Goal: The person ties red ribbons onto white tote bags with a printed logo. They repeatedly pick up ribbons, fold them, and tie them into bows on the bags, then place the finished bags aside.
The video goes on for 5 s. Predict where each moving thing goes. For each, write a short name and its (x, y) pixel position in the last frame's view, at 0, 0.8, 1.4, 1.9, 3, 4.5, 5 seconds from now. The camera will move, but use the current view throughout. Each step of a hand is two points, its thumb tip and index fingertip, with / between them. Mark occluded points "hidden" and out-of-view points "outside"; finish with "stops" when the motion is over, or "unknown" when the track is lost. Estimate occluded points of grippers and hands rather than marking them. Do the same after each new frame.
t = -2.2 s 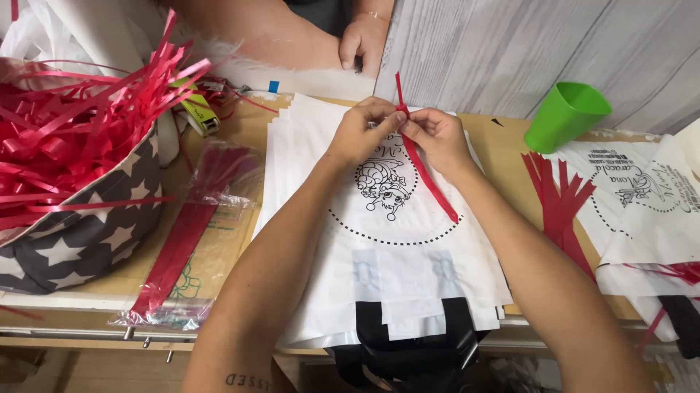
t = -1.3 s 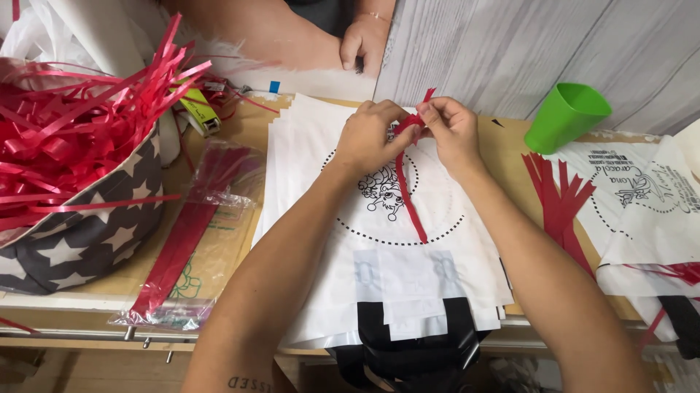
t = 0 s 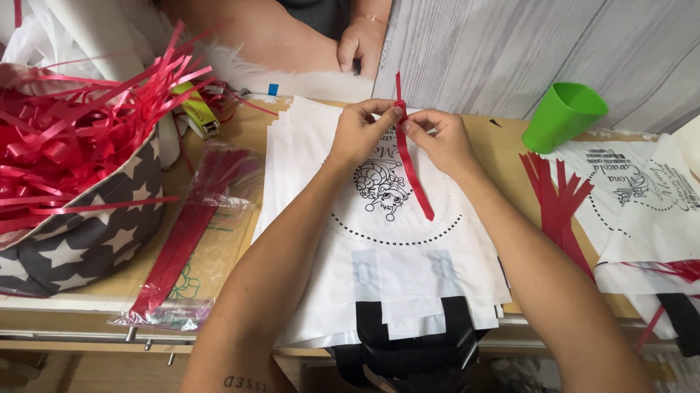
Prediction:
red pull-bow ribbon: (408, 162) (411, 160) (408, 166) (408, 164) (390, 156) (416, 139) (410, 130)
left hand: (401, 108)/(400, 103) (405, 113)/(406, 106) (404, 107)/(404, 106) (407, 110)/(407, 107) (400, 105)/(403, 107) (416, 135)/(412, 139) (423, 134)/(411, 112)
right hand: (404, 123)/(406, 120) (406, 121)/(406, 121) (402, 122)/(400, 124) (401, 123)/(400, 126) (401, 123)/(404, 119) (429, 99)/(423, 114) (415, 118)/(413, 118)

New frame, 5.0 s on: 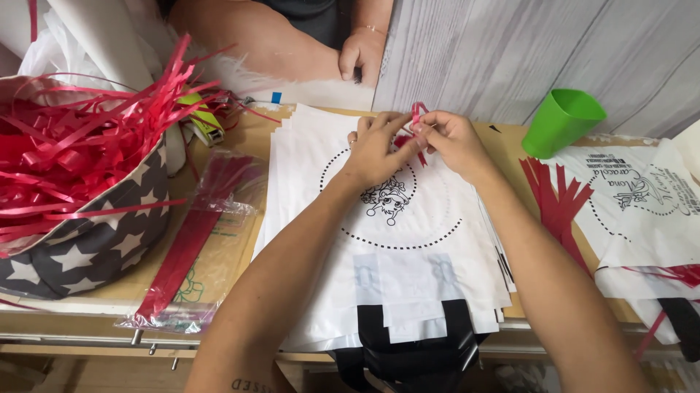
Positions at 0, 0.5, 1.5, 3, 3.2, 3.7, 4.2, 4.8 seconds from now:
red pull-bow ribbon: (411, 136) (404, 117) (395, 140) (393, 152) (391, 148) (400, 144) (400, 139) (397, 138)
left hand: (424, 140)/(412, 119) (390, 102)/(391, 98) (394, 118)/(390, 111) (406, 136)/(406, 120) (403, 129)/(403, 117) (404, 128)/(404, 121) (402, 121)/(398, 118) (396, 118)/(394, 116)
right hand: (416, 125)/(414, 125) (416, 120)/(417, 119) (411, 136)/(412, 129) (408, 122)/(408, 121) (402, 135)/(403, 121) (409, 127)/(403, 121) (404, 136)/(403, 123) (405, 129)/(405, 126)

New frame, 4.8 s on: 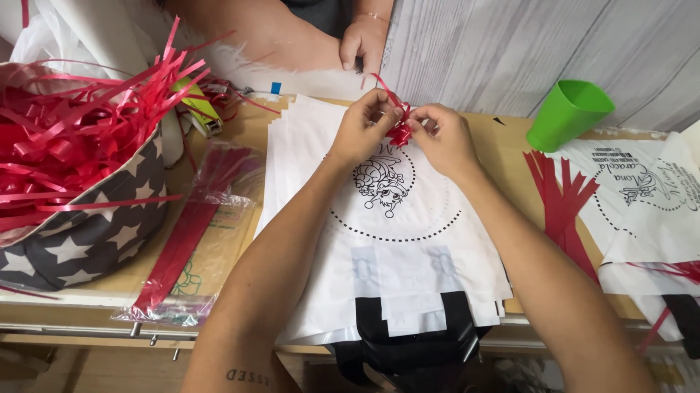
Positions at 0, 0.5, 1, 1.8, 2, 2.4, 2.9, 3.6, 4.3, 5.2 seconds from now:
red pull-bow ribbon: (400, 131) (396, 133) (391, 134) (392, 133) (392, 129) (399, 126) (397, 130) (375, 103) (367, 84) hidden
left hand: (400, 110)/(398, 108) (403, 109)/(402, 106) (400, 118)/(398, 115) (399, 122)/(394, 118) (401, 113)/(395, 111) (403, 110)/(397, 112) (403, 113)/(397, 113) (369, 90)/(367, 88) (334, 57)/(324, 56) outside
right hand: (408, 122)/(408, 118) (414, 114)/(408, 111) (405, 131)/(403, 129) (402, 131)/(405, 132) (409, 125)/(406, 122) (420, 114)/(419, 115) (412, 139)/(414, 147) (408, 142)/(429, 158) (416, 124)/(428, 143) (431, 115)/(457, 132)

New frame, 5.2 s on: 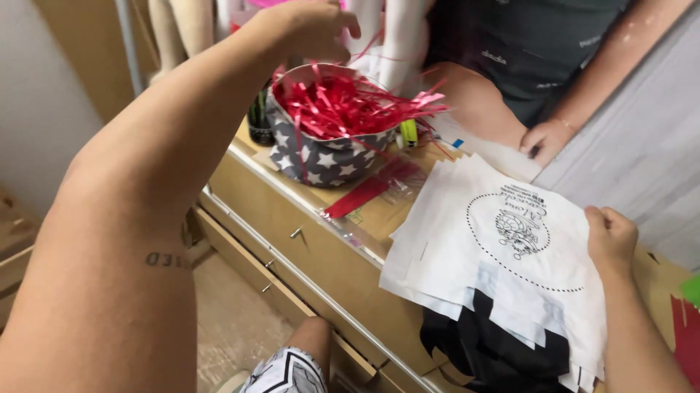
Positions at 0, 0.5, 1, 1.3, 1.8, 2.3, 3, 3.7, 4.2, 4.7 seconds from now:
red pull-bow ribbon: hidden hidden hidden hidden hidden outside (532, 258) (516, 258) (509, 262) (529, 241)
left hand: (341, 57)/(355, 36) (263, 4)/(250, 12) (423, 66)/(417, 67) (497, 137)/(495, 136) (529, 219)/(508, 220) (521, 208)/(495, 212) (531, 185)/(535, 196) (537, 193)/(534, 201) (539, 208)/(539, 211) (530, 177)/(527, 184)
right hand: (591, 210)/(612, 233) (628, 192)/(656, 198) (519, 113)/(524, 121) (588, 153)/(597, 165) outside outside (536, 222)/(535, 223) (532, 219)/(530, 222) (551, 209)/(551, 212) (543, 216)/(541, 215)

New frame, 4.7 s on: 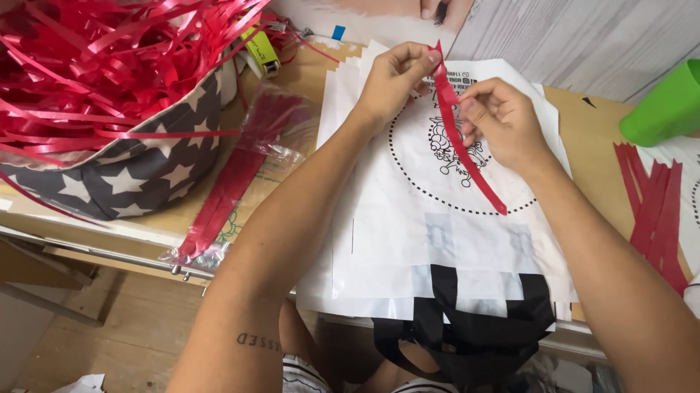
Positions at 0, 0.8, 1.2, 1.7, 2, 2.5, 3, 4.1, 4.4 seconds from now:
left hand: (437, 53)/(435, 64) (455, 74)/(437, 70) (460, 95)/(463, 60) (458, 100)/(463, 58) (456, 97)/(463, 58) (463, 98)/(470, 89) (465, 92)/(471, 91) (463, 78)/(464, 80) (463, 80)/(466, 79)
right hand: (465, 102)/(462, 100) (453, 119)/(455, 121) (450, 127)/(454, 119) (454, 112)/(466, 101) (452, 113)/(451, 108) (462, 101)/(468, 99) (461, 98)/(464, 101) (456, 103)/(458, 99) (457, 104)/(458, 101)

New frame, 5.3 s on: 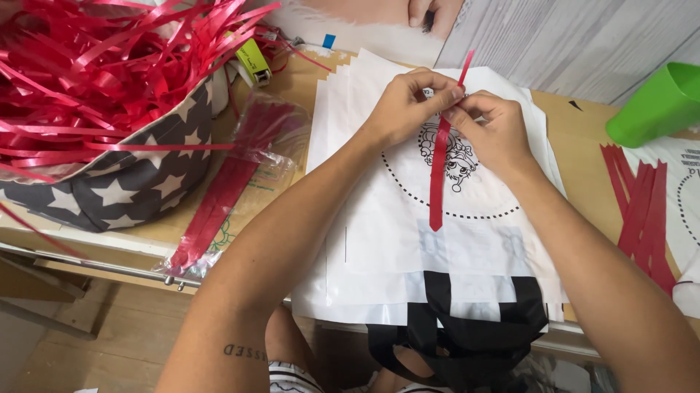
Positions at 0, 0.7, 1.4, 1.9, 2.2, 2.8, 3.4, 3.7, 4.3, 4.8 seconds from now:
red pull-bow ribbon: (440, 153) (426, 159) (426, 162) (436, 155) (443, 155) (431, 158) (455, 153) (470, 167) (460, 133) (460, 135)
left hand: (459, 92)/(462, 94) (465, 103)/(464, 105) (467, 107)/(465, 114) (459, 87)/(462, 87) (460, 91)/(461, 90) (460, 107)/(459, 106) (476, 138)/(466, 147) (481, 167)/(473, 172) (468, 124)/(461, 129) (467, 127)/(462, 130)
right hand: (447, 109)/(451, 119) (473, 89)/(469, 93) (463, 92)/(463, 104) (450, 112)/(449, 110) (451, 110)/(451, 105) (456, 99)/(457, 95) (518, 57)/(520, 59) (614, 26)/(612, 30) (581, 38)/(512, 61) (465, 101)/(464, 101)

